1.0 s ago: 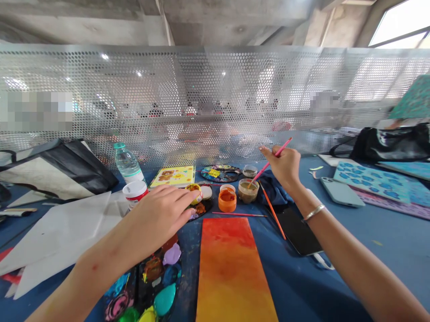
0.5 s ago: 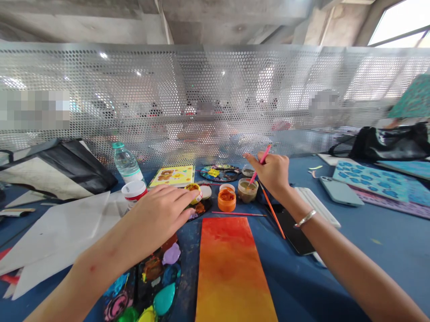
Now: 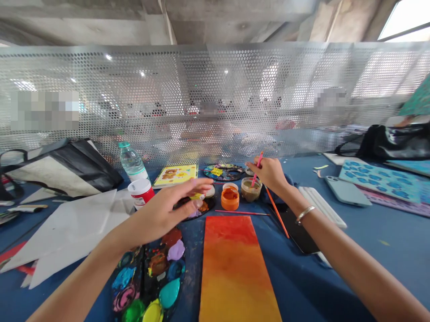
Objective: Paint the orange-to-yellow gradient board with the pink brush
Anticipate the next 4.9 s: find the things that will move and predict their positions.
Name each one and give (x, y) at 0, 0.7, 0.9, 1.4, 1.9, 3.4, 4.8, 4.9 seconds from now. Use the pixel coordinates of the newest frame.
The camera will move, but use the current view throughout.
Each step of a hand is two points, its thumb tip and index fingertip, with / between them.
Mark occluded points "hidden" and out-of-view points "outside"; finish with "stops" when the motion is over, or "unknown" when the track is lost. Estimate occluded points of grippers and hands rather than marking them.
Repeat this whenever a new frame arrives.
pink paintbrush: (257, 170) (263, 171) (270, 172) (275, 175) (275, 175) (273, 168) (266, 163) (266, 162)
dark blue cloth: (277, 191) (277, 191) (277, 191) (277, 191) (277, 191) (277, 191) (284, 178) (285, 177)
left hand: (201, 201)/(212, 183) (203, 192)/(205, 176) (220, 190)/(230, 180) (282, 162)/(279, 159) (281, 170)/(277, 168) (277, 163)/(275, 159) (277, 161)/(272, 155) (277, 161)/(271, 155)
right hand: (248, 164)/(261, 171) (253, 167)/(264, 173) (261, 173)/(267, 176) (274, 180)/(269, 185) (276, 180)/(269, 186) (279, 178)/(265, 174) (275, 153)/(280, 160) (274, 152)/(278, 159)

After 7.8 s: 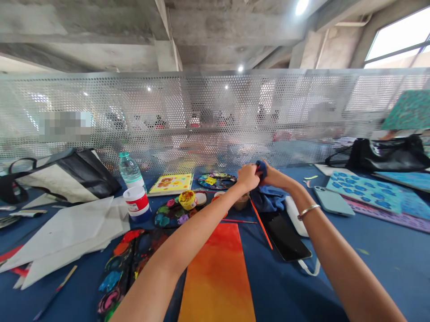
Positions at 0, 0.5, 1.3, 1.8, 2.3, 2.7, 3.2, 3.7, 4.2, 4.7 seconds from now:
pink paintbrush: (254, 172) (252, 173) (253, 174) (254, 175) (247, 177) (242, 177) (253, 167) (246, 176) (247, 178) (261, 164)
dark blue cloth: (267, 190) (267, 188) (267, 186) (268, 185) (266, 193) (260, 198) stops
right hand: (252, 175)/(250, 170) (261, 168)/(259, 165) (269, 169)/(268, 169) (275, 163)/(273, 165) (262, 175)/(260, 171) (247, 180)/(245, 176) (246, 166)/(247, 167) (240, 174)/(241, 173) (241, 174)/(244, 176) (254, 157)/(261, 164)

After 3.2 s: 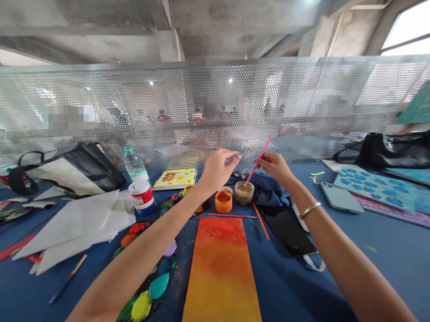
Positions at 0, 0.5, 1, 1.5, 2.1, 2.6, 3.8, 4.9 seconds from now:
pink paintbrush: (259, 161) (251, 171) (252, 173) (267, 158) (248, 173) (251, 173) (250, 172) (252, 167)
left hand: (240, 157)/(240, 156) (202, 188)/(210, 186) (199, 196)/(210, 191) (194, 192)/(205, 188) (195, 193)/(205, 189) (195, 194)/(204, 191) (196, 193)/(200, 194) (201, 193)/(192, 204)
right hand: (252, 160)/(252, 162) (245, 168)/(246, 168) (246, 168)/(249, 170) (260, 151)/(267, 158) (245, 178)/(248, 182) (242, 174)/(249, 179) (243, 173)/(245, 172) (246, 161)/(254, 169)

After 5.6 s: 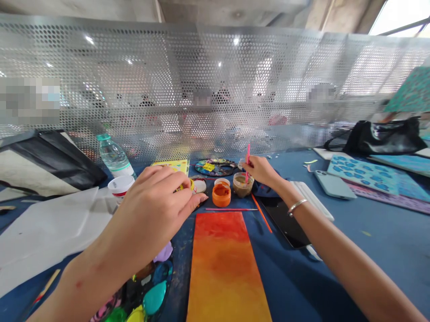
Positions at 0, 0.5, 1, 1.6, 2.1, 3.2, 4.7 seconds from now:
pink paintbrush: (248, 164) (247, 164) (248, 161) (247, 164) (256, 156) (263, 151) (250, 162)
right hand: (240, 163)/(242, 159) (240, 163)/(241, 159) (239, 164)/(240, 158) (238, 165)/(239, 160) (249, 152)/(254, 160) (257, 153)/(260, 155) (244, 164)/(251, 168)

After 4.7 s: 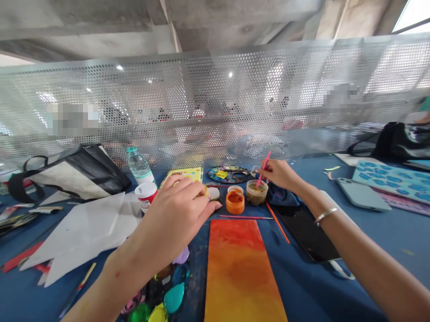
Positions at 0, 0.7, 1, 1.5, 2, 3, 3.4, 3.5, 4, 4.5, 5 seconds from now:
pink paintbrush: (263, 169) (265, 171) (264, 169) (266, 170) (267, 171) (267, 167) (273, 162) (271, 164) (266, 172) (267, 172) (301, 161)
right hand: (258, 170)/(265, 175) (260, 171)/(266, 176) (259, 171)/(266, 176) (261, 170)/(268, 176) (261, 169)/(269, 175) (259, 167)/(273, 170) (265, 163)/(277, 167) (264, 167)/(272, 169) (263, 175)/(266, 177) (263, 175)/(266, 178) (292, 158)/(302, 163)

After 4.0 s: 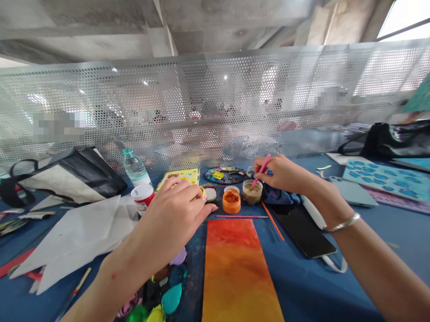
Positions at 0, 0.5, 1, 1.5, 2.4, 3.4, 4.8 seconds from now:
pink paintbrush: (261, 172) (261, 172) (294, 161) (297, 170) hidden (348, 123) (313, 283)
left hand: (214, 204)/(204, 215) (214, 204)/(204, 215) (215, 204)/(203, 216) (213, 204)/(204, 216) (212, 202)/(203, 217) (212, 205)/(203, 219) (181, 290)/(187, 252)
right hand: (257, 175)/(260, 177) (257, 175)/(261, 177) (285, 158)/(294, 162) (295, 167)/(299, 170) unknown

